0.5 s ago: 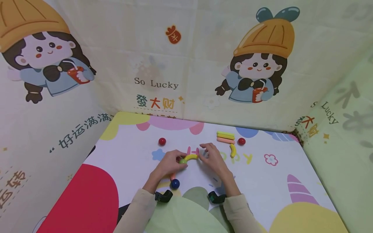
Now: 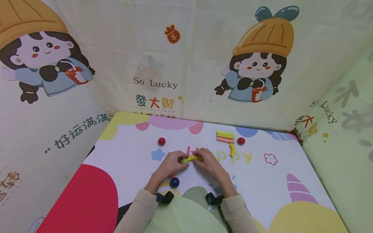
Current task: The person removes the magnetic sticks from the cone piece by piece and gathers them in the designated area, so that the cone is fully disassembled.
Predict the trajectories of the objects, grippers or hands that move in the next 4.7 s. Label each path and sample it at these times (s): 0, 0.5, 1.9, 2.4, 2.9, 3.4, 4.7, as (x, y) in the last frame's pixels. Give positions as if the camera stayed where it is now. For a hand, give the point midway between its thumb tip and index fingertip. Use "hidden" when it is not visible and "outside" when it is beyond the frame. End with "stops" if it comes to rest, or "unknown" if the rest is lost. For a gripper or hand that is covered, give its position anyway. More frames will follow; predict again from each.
yellow curved magnetic stick: (194, 157) (194, 159) (194, 159) (195, 156) (196, 154) (206, 148) (224, 145)
right hand: (193, 159) (193, 161) (193, 161) (194, 159) (195, 157) (206, 152) (225, 151)

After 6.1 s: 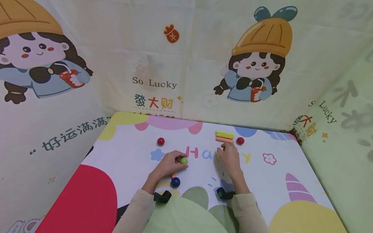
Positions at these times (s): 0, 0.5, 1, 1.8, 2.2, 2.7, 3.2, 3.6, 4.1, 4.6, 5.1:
green magnetic ball: (184, 161) (183, 161) (184, 162) (189, 161) (192, 161) (192, 161) (193, 161) (193, 161) (193, 161) (196, 158) (207, 152)
pink curved magnetic stick: (173, 175) (173, 175) (174, 175) (181, 167) (185, 163) stops
left hand: (187, 163) (184, 162) (180, 166) (185, 163) (188, 164) stops
right hand: (221, 149) (212, 151) (204, 154) (193, 161) (191, 164) (190, 164) (190, 164) (191, 163) (191, 164) (195, 160) (205, 153)

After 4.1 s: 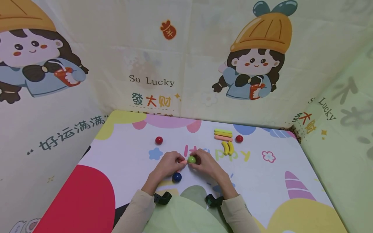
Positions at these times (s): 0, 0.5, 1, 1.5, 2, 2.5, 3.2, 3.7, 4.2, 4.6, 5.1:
green magnetic ball: (192, 160) (195, 156) (206, 150) (217, 146) (233, 144) (241, 145) stops
right hand: (189, 162) (193, 158) (203, 151) (216, 145) (234, 144) (242, 145) stops

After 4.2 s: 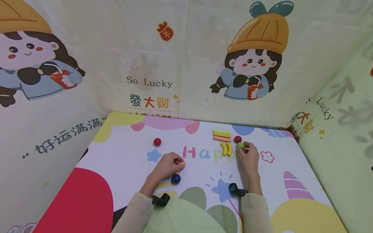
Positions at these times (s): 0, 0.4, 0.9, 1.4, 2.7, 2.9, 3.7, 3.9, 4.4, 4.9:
pink curved magnetic stick: (182, 164) (182, 163) (182, 164) (182, 165) (186, 165) (186, 164) (187, 163) (188, 163) stops
dark blue magnetic ball: (175, 179) (175, 179) (175, 179) (175, 179) (176, 169) (176, 168) (179, 165) stops
right hand: (242, 146) (242, 146) (244, 145) (243, 142) (204, 150) (199, 152) (188, 163) stops

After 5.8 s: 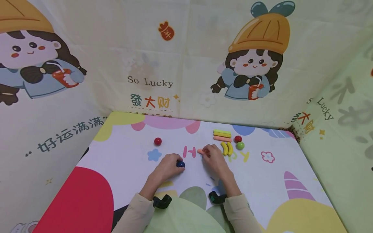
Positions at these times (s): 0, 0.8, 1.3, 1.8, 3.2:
pink curved magnetic stick: (201, 151) (217, 145) (220, 144) hidden (220, 149)
dark blue magnetic ball: (181, 164) (181, 164) (181, 165) (179, 162) (164, 150)
left hand: (183, 167) (183, 167) (183, 167) (181, 164) (164, 151)
right hand: (201, 154) (215, 149) (219, 149) (214, 148) (197, 155)

